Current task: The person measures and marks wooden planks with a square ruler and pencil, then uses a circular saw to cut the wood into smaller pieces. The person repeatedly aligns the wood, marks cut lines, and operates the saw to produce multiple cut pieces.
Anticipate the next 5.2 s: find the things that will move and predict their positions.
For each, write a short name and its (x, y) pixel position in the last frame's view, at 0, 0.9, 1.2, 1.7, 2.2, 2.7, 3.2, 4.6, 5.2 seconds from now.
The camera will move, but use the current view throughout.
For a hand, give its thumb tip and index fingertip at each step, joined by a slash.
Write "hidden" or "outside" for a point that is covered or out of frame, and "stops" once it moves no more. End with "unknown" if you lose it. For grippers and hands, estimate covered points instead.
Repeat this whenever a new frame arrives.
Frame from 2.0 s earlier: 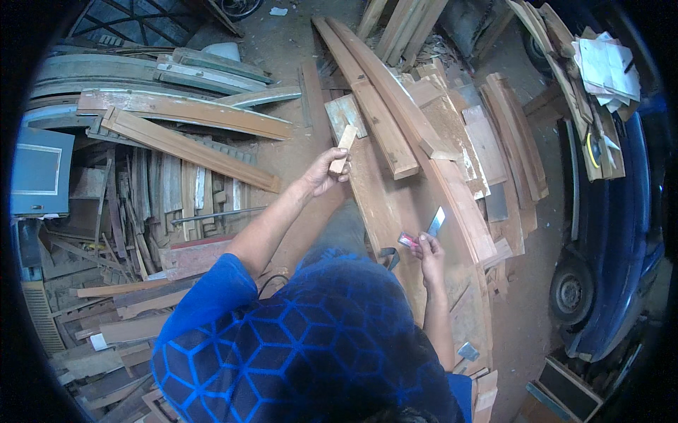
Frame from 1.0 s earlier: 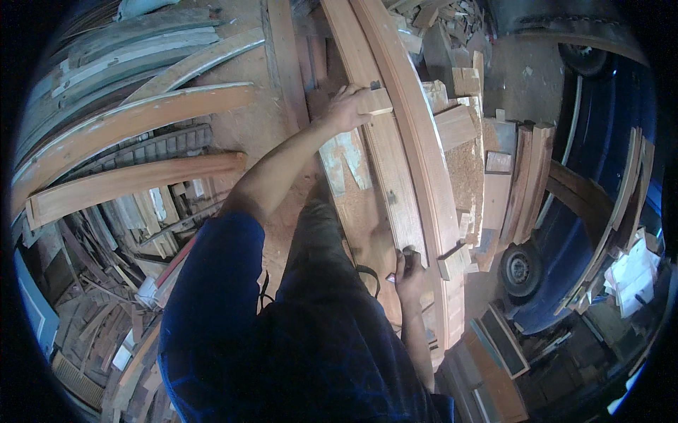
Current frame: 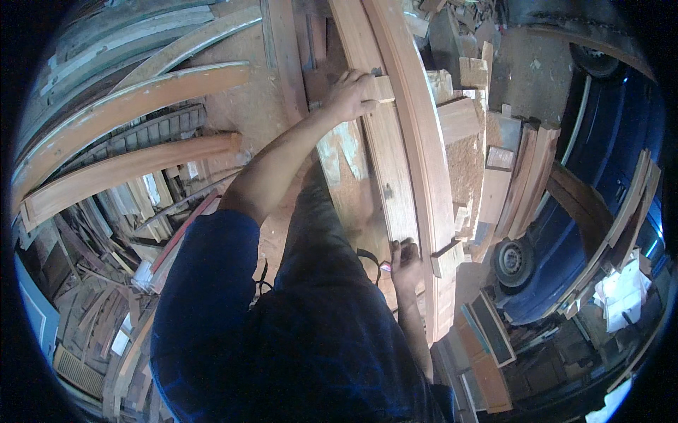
small wooden block: (378, 91) (330, 181) (333, 233) (304, 247) (381, 177) (359, 253) (370, 338) (382, 290) (384, 288)
metal try square with red label: (391, 264) (422, 242) stops
long notched wooden plank: (385, 129) (388, 150) (388, 150) (388, 150) (398, 146) (384, 253) (380, 336) (381, 279) (379, 282)
long grooved wooden plank: (421, 132) (421, 132) (437, 158) (457, 145) (444, 310) stops
left hand: (373, 104)/(370, 74) (332, 193)/(321, 169) (337, 245)/(328, 220) (308, 251)/(302, 234) (381, 175)/(388, 166) (367, 264)/(375, 233) (376, 343)/(380, 329) (380, 295)/(379, 284) (373, 294)/(371, 285)
right hand: (398, 243)/(400, 250) (423, 313)/(458, 289) (433, 310)/(464, 285) (458, 276)/(490, 260) (390, 242)/(428, 217) (373, 313)/(408, 294) (374, 354)/(398, 347) (378, 318)/(399, 314) (388, 304)/(399, 294)

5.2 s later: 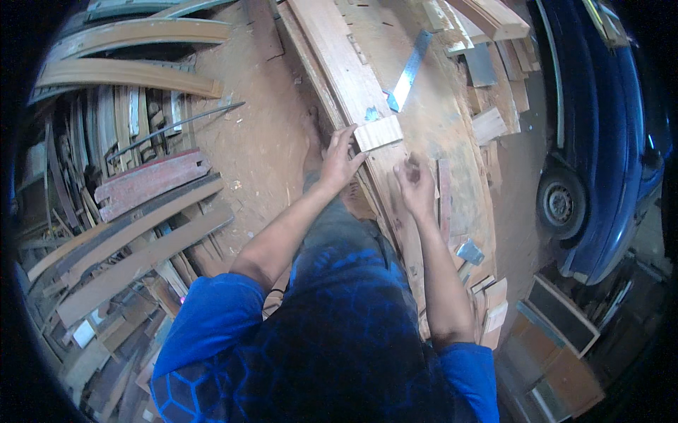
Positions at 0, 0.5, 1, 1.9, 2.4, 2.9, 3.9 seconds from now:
small wooden block: (378, 133) (384, 135) (385, 138) (383, 139) (379, 141) (364, 159) (368, 143)
left hand: (366, 156)/(354, 126) (373, 153)/(357, 137) (372, 152)/(359, 138) (371, 147)/(355, 133) (366, 149)/(353, 136) (362, 149)/(351, 129) (363, 142)/(352, 138)
right hand: (397, 170)/(413, 155) (395, 141)/(407, 131) (395, 144)/(409, 134) (394, 144)/(407, 135) (391, 142)/(401, 135) (370, 166)/(380, 140) (386, 146)/(390, 136)

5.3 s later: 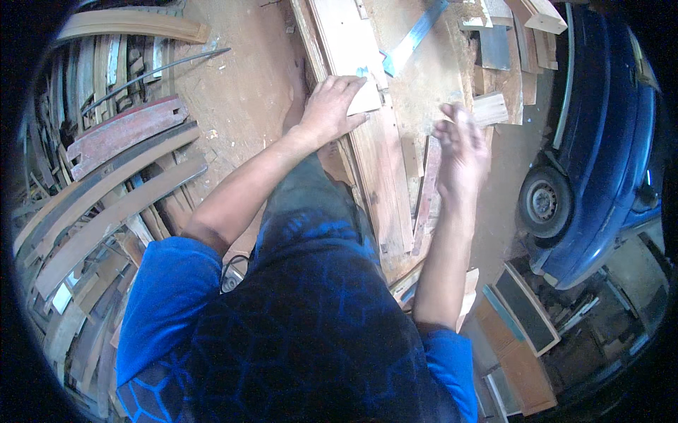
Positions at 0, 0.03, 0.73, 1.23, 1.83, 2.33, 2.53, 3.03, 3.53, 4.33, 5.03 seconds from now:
dark pencil: hidden hidden hidden hidden hidden hidden hidden hidden hidden (524, 108) (371, 120)
right hand: (459, 112)/(453, 105) (475, 125)/(467, 112) (580, 330)/(608, 303) (391, 113)/(394, 105) (397, 94)/(401, 87) unknown

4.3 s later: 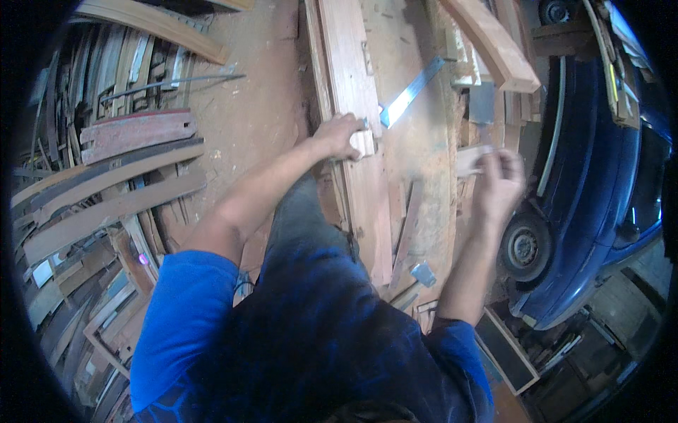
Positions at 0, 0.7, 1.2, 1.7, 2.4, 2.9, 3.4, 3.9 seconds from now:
small wooden block: (361, 144) (360, 138) (359, 138) (352, 125) (316, 136) (335, 153) (351, 174) (328, 209)
dark pencil: (489, 159) (363, 163) (367, 164) (451, 195) (477, 244) hidden hidden hidden
left hand: (355, 158)/(363, 127) (357, 152)/(363, 121) (356, 152)/(362, 122) (352, 139)/(350, 110) (323, 144)/(316, 116) (337, 153)/(331, 134) (335, 155)/(371, 162) (324, 208)/(340, 193)
right hand: (490, 146)/(492, 149) (374, 170)/(372, 163) (378, 171)/(380, 163) (453, 203)/(455, 196) (497, 251)/(502, 233) unknown

